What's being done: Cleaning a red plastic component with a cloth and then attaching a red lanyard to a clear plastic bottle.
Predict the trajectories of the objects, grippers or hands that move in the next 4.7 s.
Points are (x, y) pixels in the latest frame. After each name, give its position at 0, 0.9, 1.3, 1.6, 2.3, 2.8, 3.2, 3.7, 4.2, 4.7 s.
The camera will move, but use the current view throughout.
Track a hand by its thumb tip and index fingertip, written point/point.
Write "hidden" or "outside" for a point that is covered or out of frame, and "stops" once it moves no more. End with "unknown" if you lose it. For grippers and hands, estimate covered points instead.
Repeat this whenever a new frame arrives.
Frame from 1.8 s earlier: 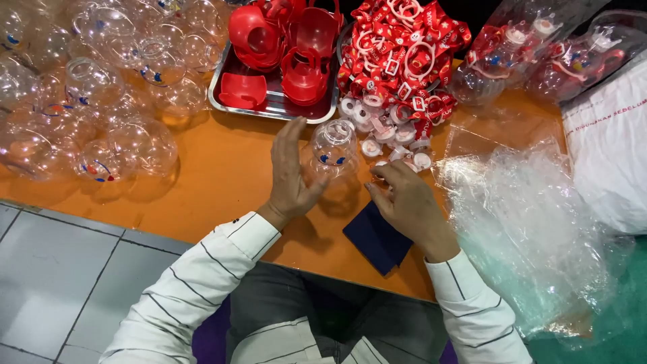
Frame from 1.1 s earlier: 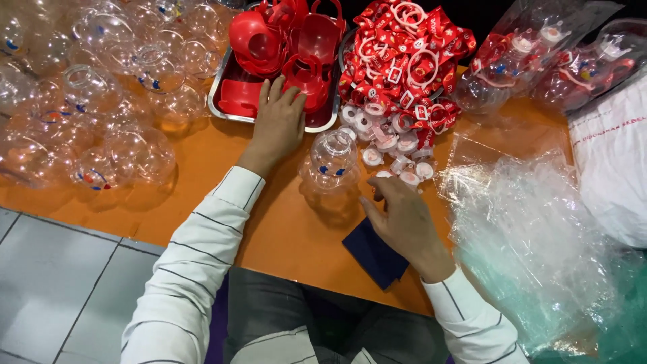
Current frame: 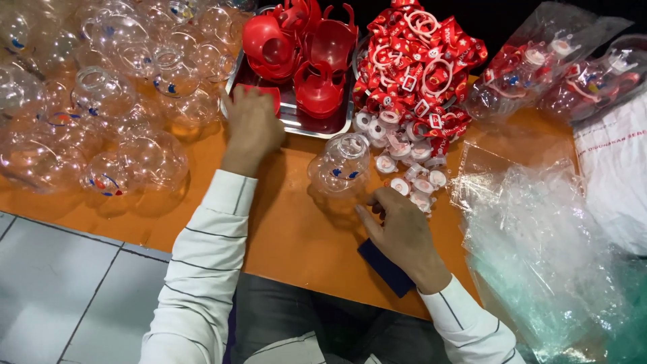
red plastic helmet-shaped component: (258, 97) (282, 219) (369, 252) (391, 258) (379, 243) (372, 247) (373, 261) stops
dark blue cloth: (387, 266) (392, 245) (394, 235) (405, 228) (396, 258) (370, 244) (376, 232) (386, 216) (370, 252) (374, 252)
left hand: (272, 123)/(269, 111) (250, 203)/(255, 219) (354, 228)/(356, 230) (369, 233)/(379, 244) (366, 220)/(380, 212) (349, 214)/(383, 214) (353, 217)/(384, 216) (353, 218)/(384, 215) (355, 219)/(389, 220) (357, 219)/(392, 231)
right hand: (358, 206)/(370, 207) (382, 256)/(391, 237) (397, 255)/(398, 225) (411, 251)/(416, 213) (403, 265)/(393, 258) (379, 248)/(372, 245) (386, 219)/(387, 222) (392, 230)/(390, 224) (364, 259)/(366, 247) (368, 264)/(364, 250)

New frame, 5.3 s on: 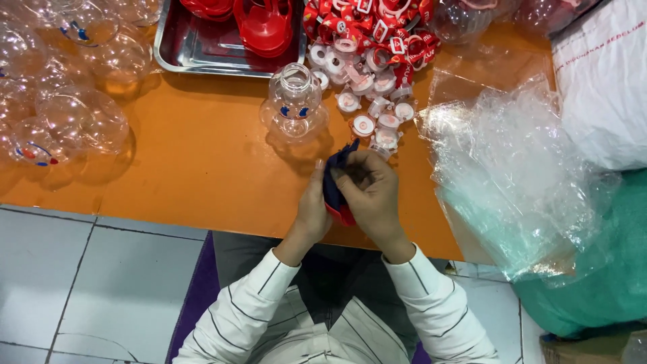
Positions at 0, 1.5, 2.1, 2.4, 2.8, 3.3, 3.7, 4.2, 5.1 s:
red plastic helmet-shaped component: (340, 207) (358, 135) (366, 96) (370, 78) (377, 73) (388, 85) (399, 96) (395, 101) (387, 118)
dark blue cloth: (336, 177) (391, 129) (371, 58) (395, 46) (410, 41) (384, 59) (407, 54) (406, 76) (396, 75)
left hand: (319, 160)/(348, 159) (335, 105)/(355, 116) (354, 67)/(369, 72) (356, 68)/(379, 75) (362, 85)/(381, 93) (382, 107)/(386, 109) (395, 122)/(392, 129) (387, 105)/(386, 116) (382, 105)/(385, 116)
right hand: (337, 168)/(343, 163) (368, 142)/(373, 141) (368, 81)/(363, 42) (389, 76)/(403, 28) (416, 74)/(417, 32) (387, 92)/(376, 58) (430, 76)/(418, 41) (421, 67)/(402, 79) (403, 77)/(408, 67)

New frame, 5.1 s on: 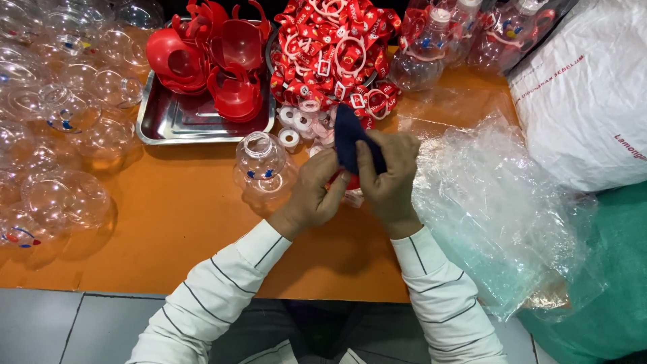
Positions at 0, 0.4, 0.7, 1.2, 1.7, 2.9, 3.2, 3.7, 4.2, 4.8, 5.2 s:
red plastic helmet-shaped component: (351, 180) (339, 174) (333, 142) (350, 142) (342, 135) (337, 178) (332, 166) (336, 179) (318, 161) (328, 167) (332, 166)
dark blue cloth: (353, 142) (346, 146) (350, 145) (380, 126) (354, 158) (357, 166) (336, 187) (345, 154) (319, 168) (345, 153) (334, 177)
left hand: (344, 169)/(350, 178) (328, 150)/(344, 149) (325, 142)/(336, 138) (328, 140)/(344, 135) (320, 131)/(329, 116) (324, 142)/(348, 152) (320, 143)/(343, 140) (324, 156)/(337, 159) (304, 138)/(337, 136) (303, 137)/(334, 137) (297, 139)/(325, 137)
right hand: (359, 143)/(363, 133) (347, 150)/(360, 150) (361, 156)/(362, 120) (385, 143)/(380, 109) (373, 142)/(355, 153) (350, 149)/(347, 154) (333, 172)/(326, 163) (353, 141)/(354, 138) (317, 183)/(317, 175) (341, 152)/(340, 147) (329, 174)/(327, 151)

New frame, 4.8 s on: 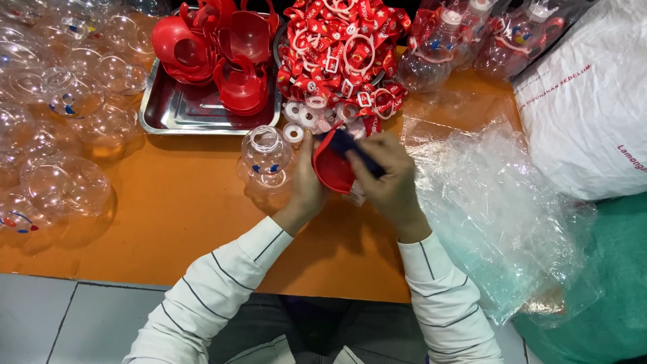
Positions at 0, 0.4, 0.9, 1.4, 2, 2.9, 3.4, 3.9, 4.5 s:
red plastic helmet-shaped component: (334, 166) (337, 165) (352, 160) (357, 146) (341, 137) (343, 141) (349, 141) (355, 142) hidden
dark blue cloth: (354, 153) (341, 177) (371, 147) (398, 135) (366, 137) (393, 137) (346, 144) (377, 130) (369, 132)
left hand: (310, 135)/(341, 136) (304, 136)/(332, 135) (336, 147)/(347, 137) (361, 153)/(349, 152) (327, 135)/(340, 148) (330, 137)/(343, 146) (322, 128)/(337, 135) (368, 159)/(369, 160) (346, 155)/(364, 140)
right hand: (350, 152)/(349, 146) (337, 173)/(335, 149) (356, 148)/(366, 135) (407, 129)/(408, 134) (353, 146)/(362, 150) (415, 136)/(420, 129) (327, 171)/(322, 138) (377, 160)/(388, 123) (351, 170)/(347, 131)

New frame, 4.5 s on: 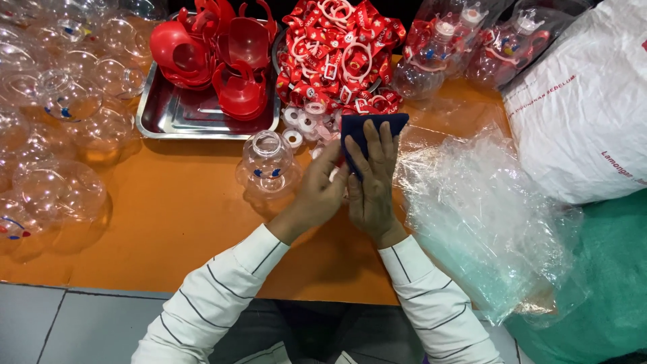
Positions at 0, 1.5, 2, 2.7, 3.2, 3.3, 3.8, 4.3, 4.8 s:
red plastic helmet-shaped component: hidden (328, 158) (329, 179) (333, 171) (329, 167) (327, 164) (351, 136) (353, 138) (355, 141)
dark blue cloth: (369, 138) (332, 165) (326, 151) (346, 142) (334, 164) (333, 165) (385, 117) (338, 132) (345, 123)
left hand: (346, 159)/(364, 146) (311, 133)/(345, 137) (308, 135)/(338, 138) (310, 139)/(339, 141) (311, 134)/(344, 138) (315, 136)/(341, 140) (325, 145)/(333, 138) (329, 157)/(339, 143) (343, 162)/(355, 151)
right hand: (351, 174)/(347, 136) (330, 172)/(322, 165) (321, 139)/(329, 138) (346, 147)/(344, 141) (331, 151)/(331, 134) (325, 162)/(328, 139) (370, 119)/(370, 108) (333, 155)/(319, 132) (344, 151)/(331, 124)

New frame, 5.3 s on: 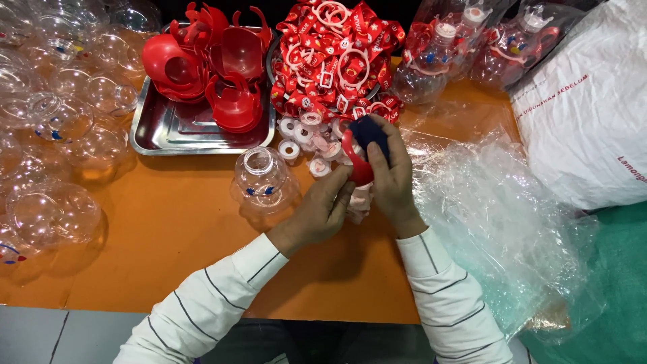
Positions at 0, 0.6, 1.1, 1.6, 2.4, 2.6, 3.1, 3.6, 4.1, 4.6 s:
red plastic helmet-shaped component: (357, 160) (359, 173) (356, 183) (330, 144) (325, 136) (328, 147) (340, 162) (351, 187) (334, 193) (331, 187)
dark blue cloth: (370, 138) (388, 137) (369, 158) (339, 155) (337, 145) (346, 143) (369, 159) (367, 155) (362, 159) (361, 159)
left hand: (354, 183)/(360, 185) (331, 175)/(349, 178) (342, 189)/(349, 195) (321, 164)/(333, 150) (316, 156)/(332, 144) (324, 150)/(338, 140) (316, 156)/(329, 143) (336, 178)/(349, 192) (331, 158)/(333, 172) (326, 153)/(339, 168)
right hand: (374, 144)/(372, 117) (413, 135)/(393, 136) (367, 148)/(358, 141) (331, 175)/(331, 154) (333, 170)/(331, 134) (346, 163)/(356, 125) (379, 149)/(362, 160) (366, 140)/(358, 169) (369, 146)/(359, 152) (359, 152)/(358, 149)

